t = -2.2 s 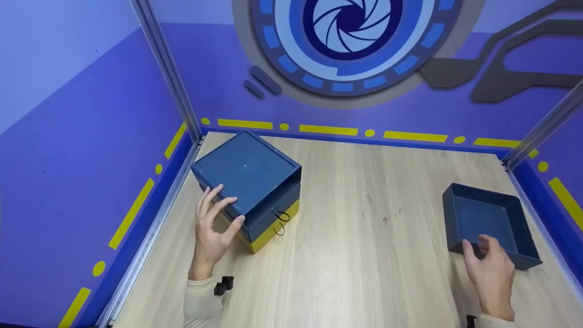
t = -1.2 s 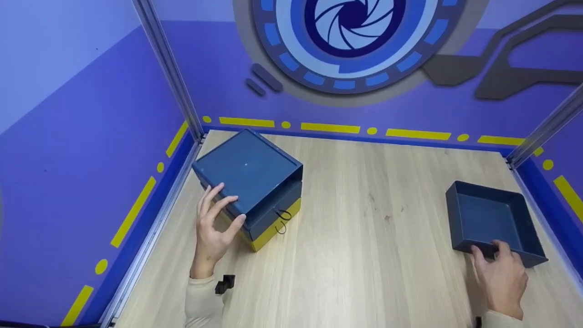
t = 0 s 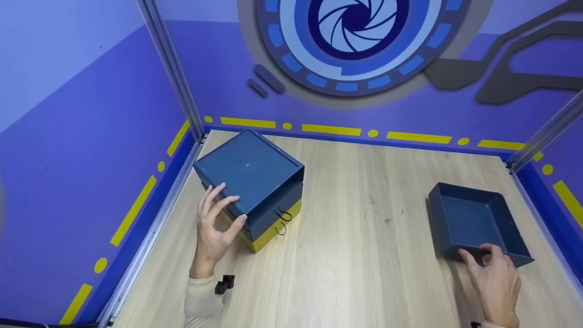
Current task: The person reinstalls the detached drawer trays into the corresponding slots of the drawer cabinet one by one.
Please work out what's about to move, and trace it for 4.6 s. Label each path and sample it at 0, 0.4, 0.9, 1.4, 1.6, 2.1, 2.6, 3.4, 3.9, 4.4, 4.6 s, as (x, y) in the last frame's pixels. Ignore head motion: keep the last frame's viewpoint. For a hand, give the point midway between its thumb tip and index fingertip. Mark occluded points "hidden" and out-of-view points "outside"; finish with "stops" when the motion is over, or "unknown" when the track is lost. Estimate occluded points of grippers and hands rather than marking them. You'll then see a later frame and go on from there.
dark blue drawer tray: (477, 222) (461, 215) (434, 207) (405, 208) (394, 208) (369, 212) (342, 218) (316, 227) (308, 228) (299, 220) (297, 217)
right hand: (476, 253) (465, 252) (439, 247) (419, 252) (410, 252) (391, 256) (370, 262) (347, 271) (338, 272) (324, 262) (319, 260)

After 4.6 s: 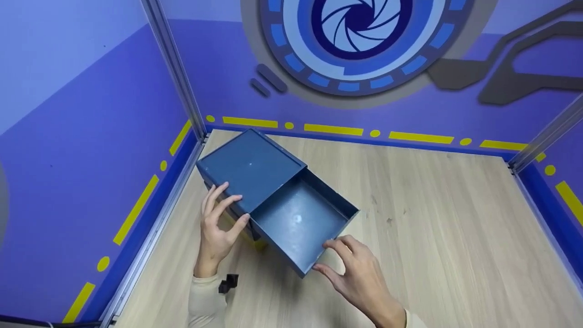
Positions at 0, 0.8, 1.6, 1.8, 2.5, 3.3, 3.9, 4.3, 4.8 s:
dark blue drawer tray: (301, 217) (300, 217) (296, 212) (295, 211) (290, 207) (285, 201) (278, 198) stops
right hand: (322, 260) (328, 256) (321, 245) (320, 243) (309, 234) (295, 217) (285, 210) (283, 209) (306, 176)

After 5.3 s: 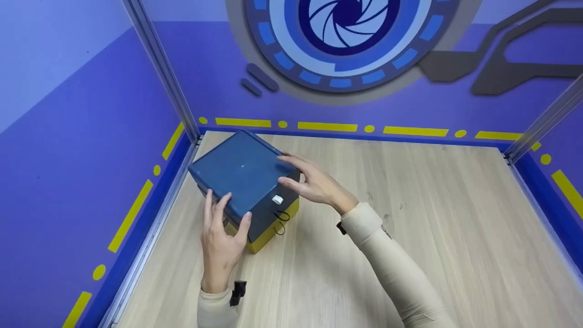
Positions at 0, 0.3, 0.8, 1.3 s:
dark blue drawer tray: (272, 199) (273, 198) (282, 199) (301, 206)
blue and yellow drawer cabinet: (247, 184) (248, 183) (263, 179) (297, 179)
left hand: (245, 208) (246, 208) (252, 200) (270, 193)
right hand: (283, 172) (286, 177) (302, 180) (330, 194)

